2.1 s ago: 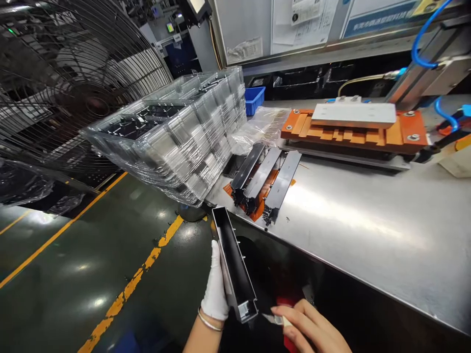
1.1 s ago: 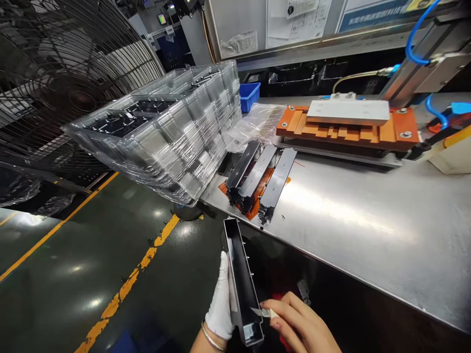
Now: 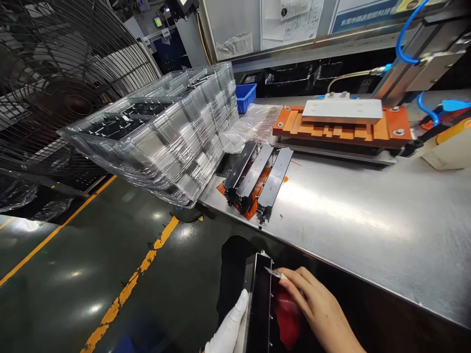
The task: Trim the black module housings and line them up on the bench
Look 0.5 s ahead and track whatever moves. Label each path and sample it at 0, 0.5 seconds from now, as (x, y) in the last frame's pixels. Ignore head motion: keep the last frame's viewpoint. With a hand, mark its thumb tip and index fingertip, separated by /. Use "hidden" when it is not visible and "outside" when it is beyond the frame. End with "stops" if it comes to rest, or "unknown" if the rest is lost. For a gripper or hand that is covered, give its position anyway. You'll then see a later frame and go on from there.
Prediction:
black module housing: (257, 308) (243, 310)
trimming knife with pale handle: (284, 277) (298, 275)
left hand: (250, 292)/(262, 292) (237, 303)/(250, 301)
right hand: (283, 285)/(274, 276) (299, 272)/(291, 274)

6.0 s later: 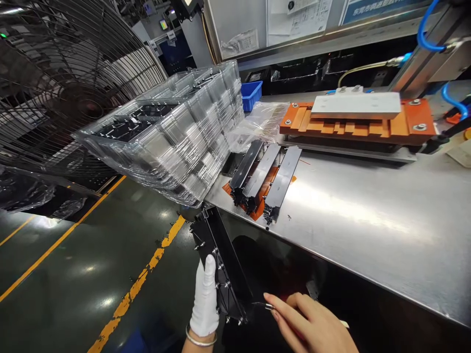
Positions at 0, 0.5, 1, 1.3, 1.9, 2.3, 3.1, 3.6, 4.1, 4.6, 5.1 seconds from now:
black module housing: (221, 265) (220, 265) (252, 287) (267, 306) (264, 307) (263, 304) (265, 308) (264, 295) (264, 294) (232, 277) (233, 277)
trimming knife with pale handle: hidden hidden (298, 283) (307, 288) (300, 293) (293, 288) (304, 281) (303, 294) (302, 309) (291, 310) (286, 319)
left hand: (209, 257)/(214, 245) (210, 255)/(220, 247) (256, 314)/(247, 263) (249, 317)/(254, 276) (251, 318)/(251, 275) (253, 322)/(251, 272) (260, 331)/(257, 277) (251, 302)/(252, 267) (256, 304)/(254, 268) (231, 285)/(252, 256) (233, 280)/(262, 260)

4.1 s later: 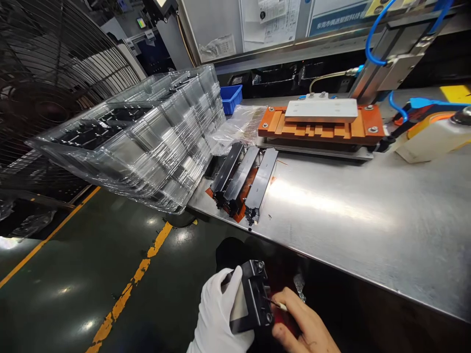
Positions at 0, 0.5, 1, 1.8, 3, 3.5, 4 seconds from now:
black module housing: (247, 297) (217, 284) (218, 283) (219, 287) (218, 287) (226, 280) (229, 288)
trimming knife with pale handle: (283, 307) (274, 309) (270, 319) (296, 292) (278, 309) stops
left hand: (240, 308)/(236, 272) (216, 292)/(237, 259) (218, 286)/(246, 262) (221, 292)/(249, 265) (220, 295)/(247, 264) (207, 275)/(223, 264) (226, 300)/(235, 307)
right hand: (269, 324)/(273, 324) (270, 302)/(267, 322) (261, 300)/(258, 314) (284, 299)/(272, 278) (275, 303)/(270, 320) unknown

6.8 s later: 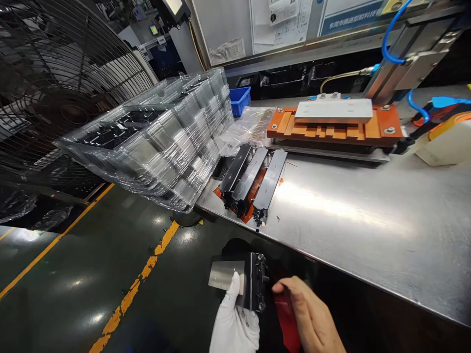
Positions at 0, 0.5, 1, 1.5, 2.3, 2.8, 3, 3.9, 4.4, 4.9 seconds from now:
black module housing: (237, 278) (235, 278) (237, 275) (207, 279) (204, 285) (210, 275) (210, 276) (225, 268) (212, 279) (214, 275)
trimming knife with pale handle: hidden (278, 301) (279, 296) (273, 302) (269, 308) (323, 289) (323, 290) (317, 284) stops
left hand: (238, 279)/(249, 274) (239, 274)/(249, 267) (233, 278)/(241, 268) (234, 273)/(243, 265) (233, 274)/(238, 267) (235, 276)/(235, 269) (240, 281)/(234, 270) (242, 272)/(245, 270) (239, 288)/(232, 272) unknown
right hand: (293, 295)/(276, 292) (260, 315)/(275, 314) (260, 298)/(275, 301) (269, 296)/(258, 310) (260, 295)/(256, 319) (269, 293)/(280, 290) (269, 290)/(278, 289) (268, 303)/(287, 302) (269, 293)/(283, 289) (267, 297)/(279, 289)

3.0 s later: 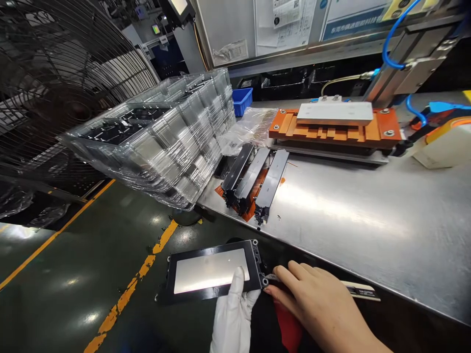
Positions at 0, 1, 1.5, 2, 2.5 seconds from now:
black module housing: (212, 272) (227, 264) (214, 275) (216, 271) (217, 266)
trimming knife with pale handle: (324, 285) (319, 280) (318, 279) (317, 280) (321, 276)
left hand: (242, 277)/(235, 266) (244, 268)/(247, 266) (240, 284)/(233, 269) unknown
right hand: (271, 285)/(279, 285) (271, 298)/(288, 298) (272, 288)/(285, 285) (270, 292)/(280, 285) (272, 290)/(285, 288)

